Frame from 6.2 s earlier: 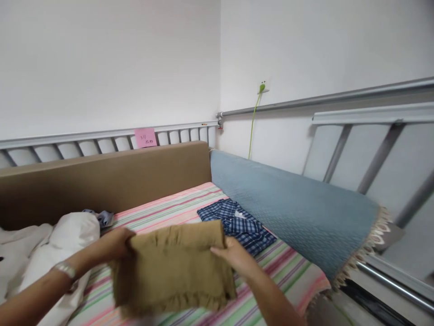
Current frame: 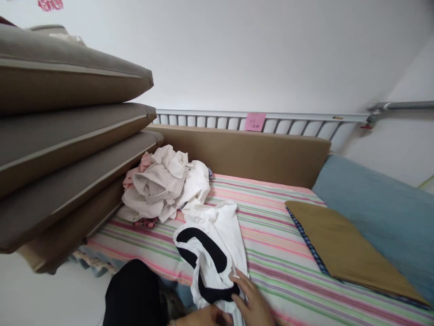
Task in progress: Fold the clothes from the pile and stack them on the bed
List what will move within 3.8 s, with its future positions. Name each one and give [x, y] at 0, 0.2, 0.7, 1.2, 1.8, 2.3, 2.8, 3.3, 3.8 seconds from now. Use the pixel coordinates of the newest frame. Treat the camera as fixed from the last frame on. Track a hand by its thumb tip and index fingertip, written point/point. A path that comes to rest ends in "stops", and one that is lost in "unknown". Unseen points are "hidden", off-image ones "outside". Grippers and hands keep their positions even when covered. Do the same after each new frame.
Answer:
white blouse with black collar: [212, 255] [212, 257] [208, 261] [207, 258] [215, 263] [230, 251] [247, 237] [246, 255] [245, 262]
left hand: outside [193, 296]/[194, 301] [182, 267]/[187, 263] [171, 263]/[185, 261] [184, 254]/[187, 251] [219, 322]/[217, 287] [225, 257]/[226, 251] [199, 231]/[196, 236] [209, 256]/[213, 245]
right hand: [236, 294]/[230, 278] [238, 295]/[231, 289] [232, 285]/[229, 276] [204, 240]/[195, 230] [236, 236]/[230, 219] [259, 206]/[258, 199] [296, 183]/[288, 178] [308, 249]/[305, 245] [296, 270]/[299, 255]

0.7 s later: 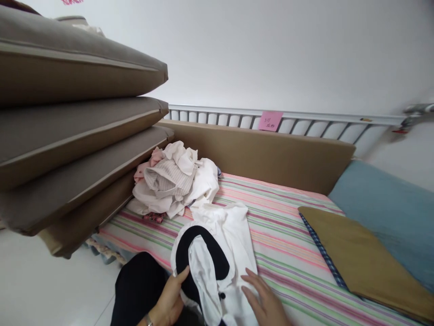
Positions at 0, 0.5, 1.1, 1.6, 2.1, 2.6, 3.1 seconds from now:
white blouse with black collar: [217, 261] [217, 258] [226, 264] [243, 254] [264, 241] [259, 259] [256, 266]
left hand: [191, 265]/[195, 261] [181, 259]/[194, 259] [194, 252]/[196, 248] [229, 324]/[226, 288] [238, 260]/[238, 253] [211, 230]/[207, 235] [219, 256]/[223, 245]
right hand: [243, 288]/[239, 278] [213, 240]/[205, 229] [250, 238]/[243, 221] [278, 210]/[276, 203] [326, 189]/[316, 183] [330, 260]/[326, 256] [312, 280]/[316, 264]

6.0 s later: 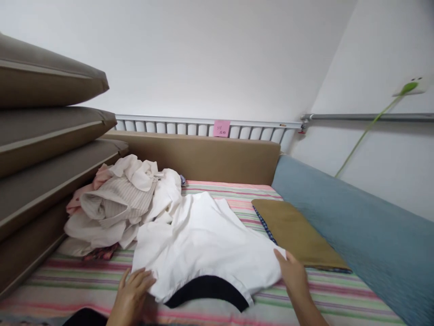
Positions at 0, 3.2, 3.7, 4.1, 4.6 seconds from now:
white blouse with black collar: [207, 249] [209, 238] [200, 249] [202, 256] [206, 266]
right hand: [274, 247]/[273, 251] [244, 235]/[240, 233] [220, 224]/[221, 217] [216, 218]/[217, 211] [238, 264]/[234, 255]

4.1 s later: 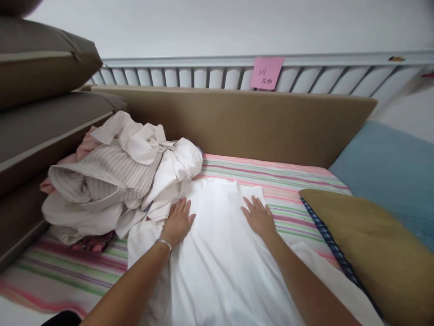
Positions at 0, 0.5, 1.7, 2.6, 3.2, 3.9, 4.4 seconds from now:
white blouse with black collar: [220, 258] [230, 292] [227, 325] [226, 308] [227, 305] [240, 284] [235, 286]
left hand: [193, 214]/[190, 201] [162, 324]/[167, 320] outside outside outside [247, 306]/[226, 294] [245, 299]/[224, 289]
right hand: [242, 209]/[244, 199] [283, 298]/[273, 275] outside outside outside outside/[271, 304] outside/[289, 325]

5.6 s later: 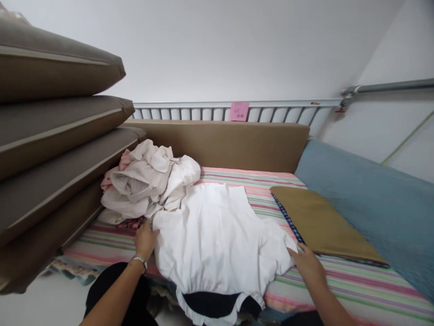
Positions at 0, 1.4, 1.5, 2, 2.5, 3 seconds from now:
white blouse with black collar: [218, 249] [215, 227] [213, 227] [214, 225] [214, 225] [215, 229]
left hand: [156, 230]/[152, 220] [200, 195]/[200, 190] [201, 194]/[200, 188] [201, 187]/[202, 185] [202, 185]/[202, 185] [200, 182]/[201, 182]
right hand: [289, 247]/[296, 244] [224, 198]/[223, 193] [224, 196]/[223, 191] [224, 188]/[221, 182] [219, 185]/[220, 185] [220, 182]/[220, 182]

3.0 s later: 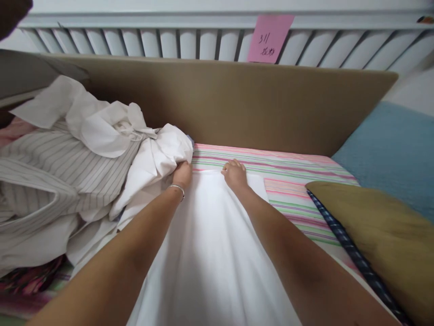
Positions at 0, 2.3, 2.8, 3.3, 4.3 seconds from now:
white blouse with black collar: [212, 255] [238, 275] [245, 280] [228, 292] outside
left hand: [190, 170]/[191, 170] [281, 199]/[262, 193] [271, 192]/[263, 192] [254, 178]/[251, 182] [205, 276]/[208, 247]

